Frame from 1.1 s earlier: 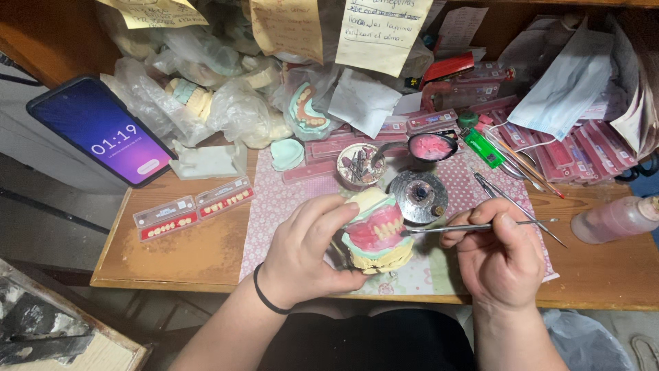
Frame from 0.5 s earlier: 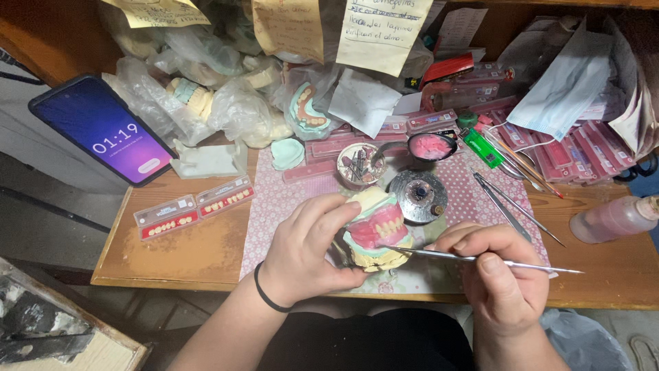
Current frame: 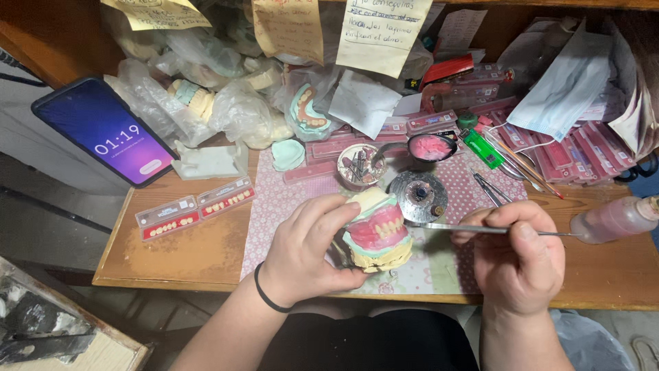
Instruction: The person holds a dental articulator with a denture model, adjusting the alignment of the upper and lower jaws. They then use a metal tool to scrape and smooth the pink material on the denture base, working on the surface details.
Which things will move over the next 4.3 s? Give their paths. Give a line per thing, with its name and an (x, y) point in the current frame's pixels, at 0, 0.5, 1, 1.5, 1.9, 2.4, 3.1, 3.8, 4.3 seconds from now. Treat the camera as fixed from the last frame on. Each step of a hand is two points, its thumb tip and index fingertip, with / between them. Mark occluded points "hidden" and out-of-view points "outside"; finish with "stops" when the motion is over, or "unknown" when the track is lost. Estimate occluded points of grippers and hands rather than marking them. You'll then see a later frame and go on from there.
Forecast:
dental articulator with denture model: (373, 233) (382, 258) (384, 245) (366, 225) (361, 213) stops
metal wax carving tool: (492, 230) (435, 236) (443, 234) (429, 241) (441, 259) (530, 190) (511, 197) (505, 195) (511, 194)
left hand: (369, 262)/(354, 208) (363, 285)/(374, 225) (367, 277)/(343, 210) (391, 266)/(319, 204) (387, 253)/(337, 180) (383, 244)/(339, 186) stops
right hand: (519, 229)/(492, 223) (402, 313)/(429, 253) (385, 284)/(437, 245) (355, 282)/(413, 245) (416, 260)/(424, 224) (516, 188)/(504, 175) (505, 181)/(484, 175) (502, 181)/(481, 175) (513, 180)/(486, 180)

